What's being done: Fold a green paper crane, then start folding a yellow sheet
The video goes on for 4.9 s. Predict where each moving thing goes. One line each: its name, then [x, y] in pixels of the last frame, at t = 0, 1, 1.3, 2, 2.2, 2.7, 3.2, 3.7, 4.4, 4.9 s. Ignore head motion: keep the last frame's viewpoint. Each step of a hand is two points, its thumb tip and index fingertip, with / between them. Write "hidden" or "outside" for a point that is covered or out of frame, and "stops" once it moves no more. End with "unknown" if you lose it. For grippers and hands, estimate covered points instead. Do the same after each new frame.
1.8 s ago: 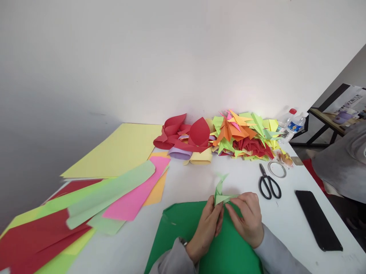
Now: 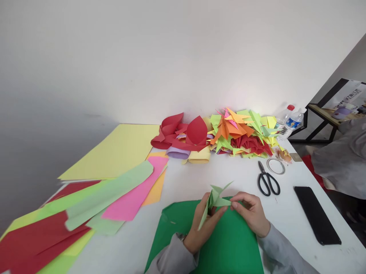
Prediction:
light green paper crane: [215, 199] [221, 198] [232, 197] [233, 204] [235, 203] [238, 197] [235, 203] [234, 203] [231, 212] [238, 194]
left hand: [226, 205]/[219, 205] [227, 204]/[227, 188] [226, 204]/[228, 213] [229, 214]/[234, 197] [212, 207]/[216, 188] [225, 207]/[227, 203] [227, 213]/[232, 198] [227, 212]/[233, 199] [231, 212]/[233, 225] [235, 220]/[230, 196]
right hand: [233, 202]/[229, 203] [237, 193]/[237, 193] [227, 203]/[232, 211] [227, 208]/[231, 208] [232, 207]/[238, 206] [234, 202]/[244, 201] [231, 207]/[231, 208] [233, 205]/[229, 206] [231, 216]/[231, 219] [232, 201]/[238, 200]

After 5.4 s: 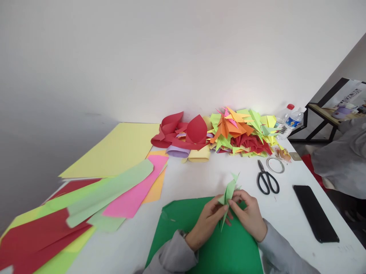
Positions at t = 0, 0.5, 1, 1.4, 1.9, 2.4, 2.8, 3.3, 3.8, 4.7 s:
light green paper crane: [229, 194] [219, 190] [219, 196] [218, 196] [219, 195] [220, 197] [220, 201] [218, 200] [214, 199] [212, 198]
left hand: [232, 205]/[235, 205] [221, 194]/[224, 202] [230, 206]/[224, 210] [228, 203]/[219, 205] [228, 200]/[222, 207] [231, 203]/[220, 214] [235, 210]/[227, 210] [231, 204]/[225, 202] [228, 200]/[225, 211] [224, 196]/[217, 205]
right hand: [229, 199]/[229, 200] [242, 193]/[242, 186] [233, 200]/[230, 198] [233, 203]/[232, 193] [234, 199]/[232, 194] [239, 195]/[235, 194] [237, 198]/[234, 198] [234, 202]/[232, 202] [236, 198]/[232, 200] [235, 200]/[228, 198]

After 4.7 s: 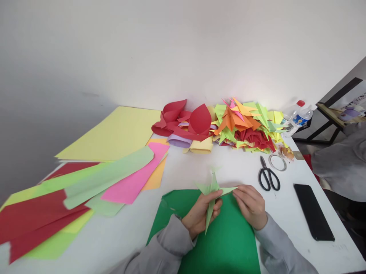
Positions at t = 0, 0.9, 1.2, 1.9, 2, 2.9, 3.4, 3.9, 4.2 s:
right hand: [237, 195]/[231, 192] [236, 195]/[229, 192] [236, 198]/[228, 194] [237, 200]/[228, 198] [237, 200]/[228, 198] [234, 192]/[234, 195] [234, 194]/[235, 201] [233, 193]/[235, 198] [233, 193]/[234, 197]

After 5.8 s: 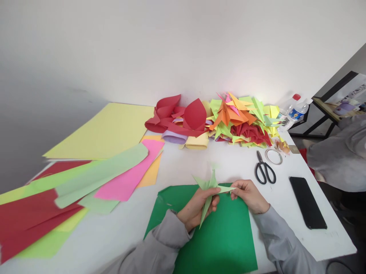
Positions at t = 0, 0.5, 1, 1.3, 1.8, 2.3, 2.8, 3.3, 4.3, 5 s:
light green paper crane: [212, 186] [212, 187] [212, 187] [211, 186] [212, 187] [210, 199] [212, 199] [211, 194] [214, 188] [214, 188]
left hand: [223, 188]/[218, 196] [223, 189]/[219, 197] [223, 189]/[219, 196] [222, 187]/[221, 194] [226, 188]/[223, 194] [225, 196]/[226, 192] [226, 197]/[229, 193] unknown

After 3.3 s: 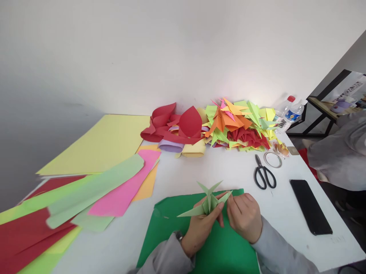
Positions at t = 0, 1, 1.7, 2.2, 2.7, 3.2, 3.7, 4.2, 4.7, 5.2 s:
light green paper crane: [209, 204] [211, 197] [211, 198] [211, 198] [209, 196] [217, 204] [216, 198] [217, 195] [225, 198] [232, 191]
right hand: [228, 201]/[225, 200] [229, 197]/[229, 203] [227, 199]/[228, 205] [228, 198]/[228, 205] [233, 189]/[230, 198] [235, 186]/[230, 193] [239, 184]/[238, 192] [227, 201]/[228, 212] [221, 203]/[227, 219] [226, 190]/[230, 208]

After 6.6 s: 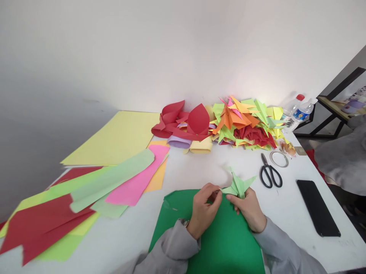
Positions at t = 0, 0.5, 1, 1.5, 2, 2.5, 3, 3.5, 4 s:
right hand: [225, 195]/[233, 195] [230, 188]/[237, 204] [230, 187]/[238, 204] [231, 188]/[238, 204] [230, 188]/[238, 204] [229, 191]/[235, 202] [229, 192]/[233, 199] [230, 191]/[234, 199] [232, 190]/[233, 195]

